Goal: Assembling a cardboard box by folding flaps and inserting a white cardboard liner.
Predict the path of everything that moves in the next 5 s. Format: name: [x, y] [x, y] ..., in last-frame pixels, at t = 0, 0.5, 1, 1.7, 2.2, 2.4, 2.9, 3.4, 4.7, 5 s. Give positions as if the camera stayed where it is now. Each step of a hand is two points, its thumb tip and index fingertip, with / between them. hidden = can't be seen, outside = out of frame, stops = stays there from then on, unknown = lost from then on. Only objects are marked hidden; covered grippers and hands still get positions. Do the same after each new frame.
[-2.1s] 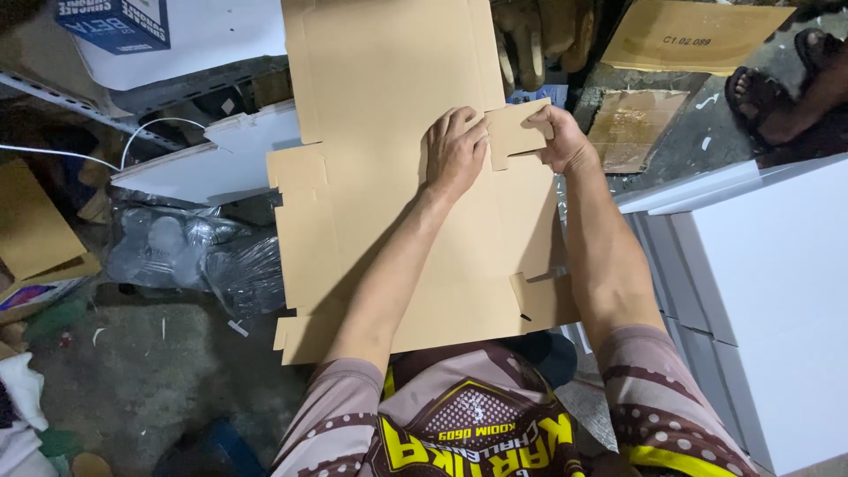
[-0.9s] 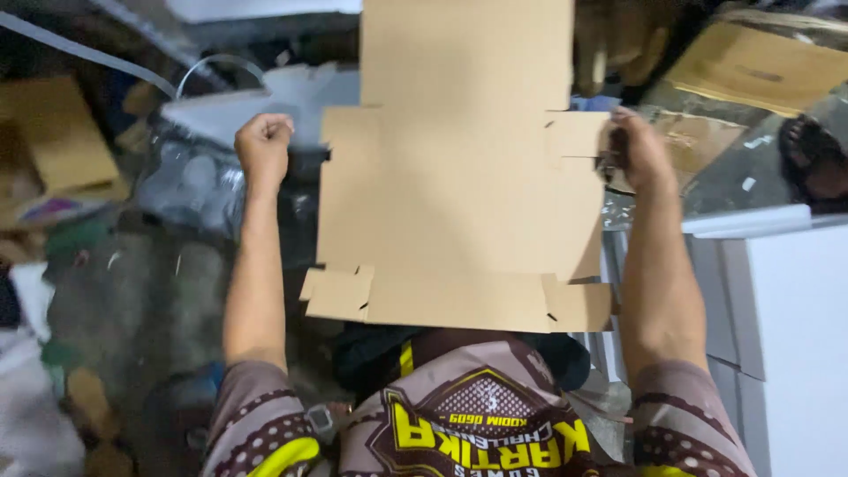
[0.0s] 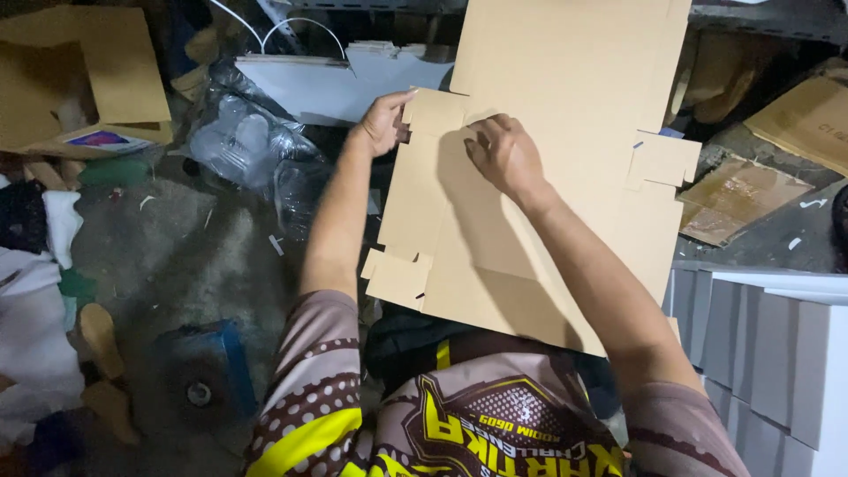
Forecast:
brown and white die-cut cardboard box blank: [550, 159] [555, 161] [555, 165] [553, 169] [537, 168] [525, 158] [521, 164] [517, 165] [526, 167] [534, 171]
left hand: [420, 92]/[428, 103] [419, 89]/[438, 90] [421, 98]/[436, 96] [419, 101]/[432, 99] [423, 98]/[426, 97] [412, 99]/[416, 94] [435, 126]/[420, 75] [441, 117]/[422, 108] [432, 109]/[419, 121] [449, 121]/[412, 133]
right hand: [469, 146]/[470, 131] [470, 137]/[474, 114] [468, 126]/[463, 106] [469, 119]/[469, 118] [643, 122]/[644, 112] [736, 173]/[728, 167] [662, 157]/[683, 135] [627, 124]/[648, 104] [638, 154]/[670, 166] [652, 153]/[667, 170]

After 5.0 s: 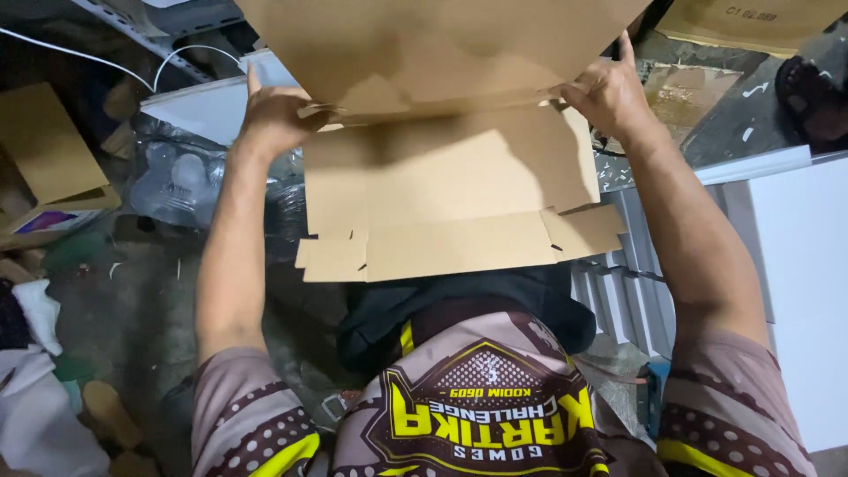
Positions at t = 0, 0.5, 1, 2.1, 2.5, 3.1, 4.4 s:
brown and white die-cut cardboard box blank: [448, 135] [456, 177] [449, 210] [448, 216] [451, 215] [447, 213] [435, 159]
left hand: [343, 107]/[315, 128] [334, 151]/[349, 139] [334, 166]/[354, 158] [394, 193]/[383, 159] [336, 202]/[360, 185] [330, 223]/[367, 195] [352, 137]/[333, 145]
right hand: [559, 86]/[580, 99] [542, 136]/[544, 121] [553, 151]/[533, 142] [424, 191]/[437, 152] [550, 173]/[531, 143] [552, 197]/[511, 168] [509, 130]/[540, 93]

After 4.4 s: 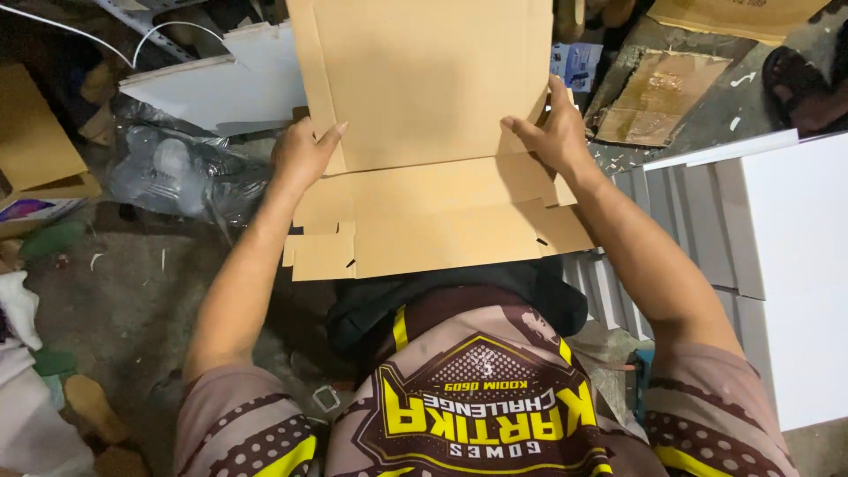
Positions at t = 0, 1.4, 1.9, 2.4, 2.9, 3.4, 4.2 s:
left hand: [344, 125]/[325, 133] [386, 180]/[369, 145] [384, 186]/[363, 151] [452, 189]/[431, 143] [391, 181]/[355, 148] [462, 196]/[443, 151] [461, 196]/[441, 153]
right hand: [507, 119]/[539, 81] [494, 170]/[523, 129] [443, 195]/[455, 147] [474, 183]/[499, 142] [477, 184]/[501, 144] [536, 145]/[545, 119] [531, 146]/[552, 126]

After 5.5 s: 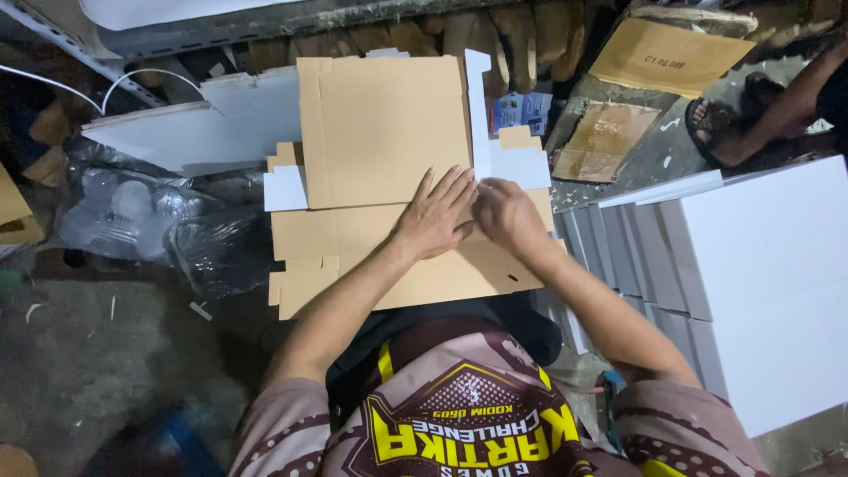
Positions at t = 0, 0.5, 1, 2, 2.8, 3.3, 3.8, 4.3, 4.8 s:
brown and white die-cut cardboard box blank: [400, 186] [398, 186] [425, 192] [420, 196] [425, 197] [418, 197] [431, 196] stops
left hand: [476, 230]/[475, 183] [480, 229]/[476, 183] [520, 83]/[509, 23] [527, 85]/[520, 85] [528, 86]/[496, 93] [526, 91]/[508, 92] [531, 90]/[510, 99] [536, 93]/[511, 101] [535, 94]/[518, 98]
right hand: [476, 203]/[470, 192] [469, 150]/[489, 116] [486, 166]/[492, 158] [492, 152]/[491, 136] [507, 138]/[515, 144] [483, 198]/[493, 197] [537, 126]/[550, 81] [555, 94]/[553, 73] [552, 95]/[552, 68]

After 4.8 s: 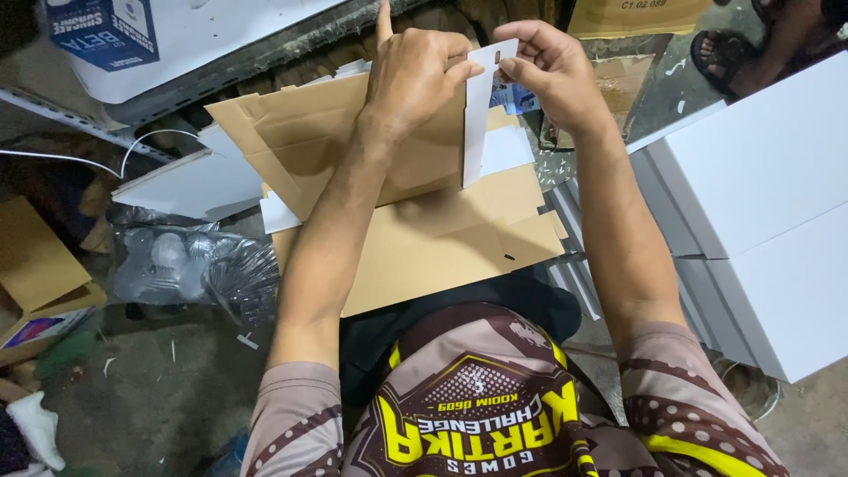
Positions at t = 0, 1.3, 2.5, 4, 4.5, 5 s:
brown and white die-cut cardboard box blank: [403, 188] [402, 194] [371, 197] [384, 191] stops
left hand: [482, 64]/[466, 73] [476, 61]/[449, 74] [430, 78]/[440, 45] [304, 216]/[299, 219] [277, 199]/[287, 181] [322, 174]/[311, 187]
right hand: [501, 62]/[496, 35] [470, 163]/[486, 161] [459, 107]/[457, 80] [366, 97]/[383, 73] [368, 112]/[402, 91] [365, 111]/[399, 90]

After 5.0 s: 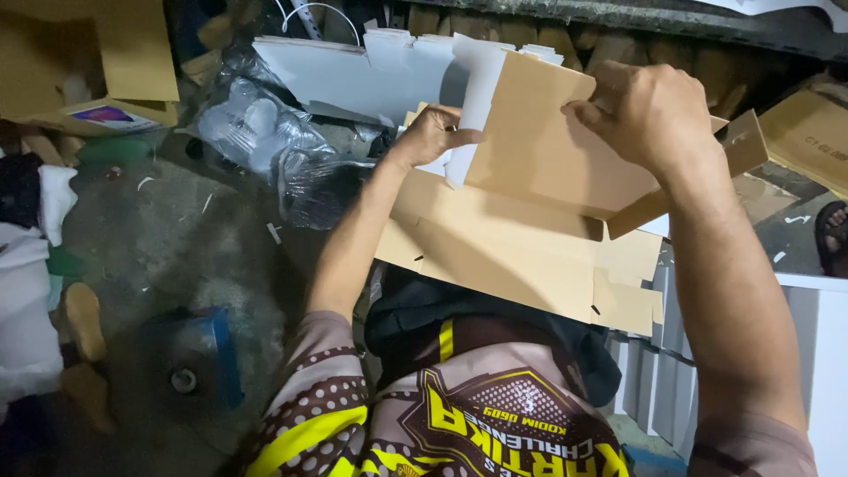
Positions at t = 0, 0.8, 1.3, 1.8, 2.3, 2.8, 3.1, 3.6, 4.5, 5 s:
left hand: [484, 138]/[464, 144] [481, 101]/[489, 94] [473, 126]/[448, 134] [460, 171]/[439, 168] [440, 193]/[427, 159] [426, 71]/[430, 66] [461, 65]/[470, 30] [459, 67]/[476, 50] [424, 86]/[432, 70] [474, 74]/[474, 57]
right hand: [575, 107]/[618, 106] [490, 71]/[519, 83] [496, 67]/[532, 85] [492, 71]/[528, 81] [491, 74]/[540, 83] [487, 74]/[536, 89] [492, 74]/[527, 87] [491, 79]/[517, 89] [492, 86]/[504, 70] [502, 79]/[509, 75]

